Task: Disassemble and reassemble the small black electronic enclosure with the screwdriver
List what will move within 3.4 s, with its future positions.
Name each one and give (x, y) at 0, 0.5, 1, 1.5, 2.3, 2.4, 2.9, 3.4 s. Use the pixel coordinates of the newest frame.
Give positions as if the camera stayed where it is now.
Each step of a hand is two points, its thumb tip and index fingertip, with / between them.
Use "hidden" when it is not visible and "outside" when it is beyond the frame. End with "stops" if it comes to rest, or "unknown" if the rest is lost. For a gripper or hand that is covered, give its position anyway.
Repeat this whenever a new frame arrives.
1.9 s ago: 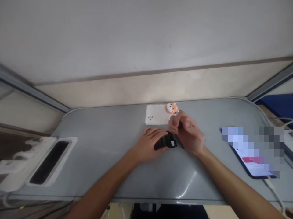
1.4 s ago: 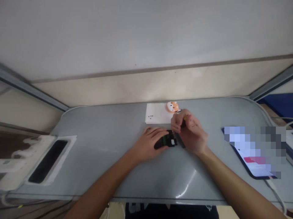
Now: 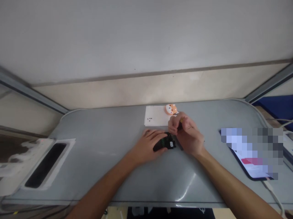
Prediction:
black and yellow screwdriver: (180, 126) (180, 127) (179, 126) (180, 125) (179, 126) (180, 126) (174, 130) (189, 121)
left hand: (167, 149)/(168, 137) (167, 149)/(168, 137) (167, 149)/(169, 137) (167, 149)/(169, 137) (167, 149)/(169, 137) (167, 149)/(169, 137) (152, 144)/(161, 137) (161, 139)/(159, 143)
right hand: (184, 118)/(178, 130) (183, 118)/(178, 129) (183, 119)/(178, 129) (185, 118)/(179, 128) (184, 119)/(178, 129) (185, 118)/(179, 129) (179, 122)/(173, 133) (198, 108)/(189, 121)

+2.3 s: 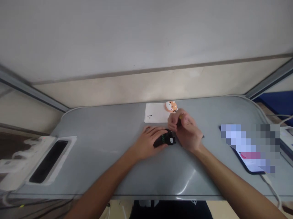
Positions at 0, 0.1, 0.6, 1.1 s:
black and yellow screwdriver: (179, 121) (180, 121) (173, 125) (188, 116)
left hand: (167, 145)/(169, 134) (167, 145)/(169, 134) (153, 140)/(161, 133) (161, 135)/(160, 139)
right hand: (183, 114)/(177, 125) (184, 113)/(179, 124) (178, 118)/(172, 128) (197, 104)/(189, 117)

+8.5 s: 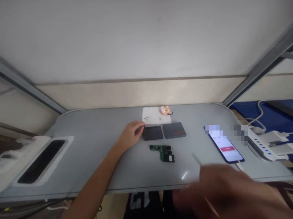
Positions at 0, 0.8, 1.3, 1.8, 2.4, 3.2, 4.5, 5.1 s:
black and yellow screwdriver: (198, 161) (186, 137) (183, 140) (183, 139) (183, 140) (183, 137) (165, 134) (162, 138)
green circuit board: (164, 153) (164, 153) (164, 153) (164, 153) (164, 153) (164, 153) (154, 130) (154, 132)
left hand: (143, 128)/(146, 126) (146, 130)/(149, 127) (144, 131)/(147, 129) (143, 129)/(146, 127) (141, 127)/(140, 130) (144, 129)/(144, 131) stops
right hand: (184, 171)/(177, 174) (184, 133)/(180, 129) (177, 134)/(175, 131) (175, 134)/(175, 132) (177, 135)/(175, 134) (178, 132)/(176, 131) (158, 137)/(157, 133) (158, 141)/(155, 135)

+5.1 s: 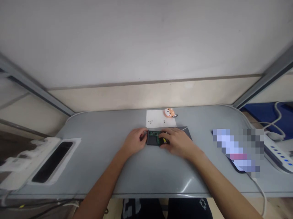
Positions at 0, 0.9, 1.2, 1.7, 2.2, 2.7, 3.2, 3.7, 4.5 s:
black and yellow screwdriver: (166, 141) (182, 114) (181, 115) (182, 114) (187, 116) (184, 119) (180, 122) stops
green circuit board: (158, 136) (162, 138) stops
black enclosure base: (154, 139) (158, 140) stops
tiny black screw: (164, 122) (164, 122) (164, 122) (166, 122) (166, 127) (167, 131) (162, 137) hidden hidden
left hand: (146, 135)/(149, 133) (162, 145)/(165, 130) (162, 144)/(165, 131) (162, 144)/(166, 132) (162, 143)/(166, 133) (162, 144)/(165, 133) (162, 137)/(162, 137) (160, 137)/(162, 139) (163, 143)/(165, 133)
right hand: (162, 145)/(159, 139) (180, 110)/(181, 113) (179, 110)/(180, 114) (181, 109)/(182, 113) (191, 107)/(188, 113) (187, 110)/(184, 117) (184, 112)/(180, 119) (178, 115)/(178, 121) (171, 120)/(174, 123)

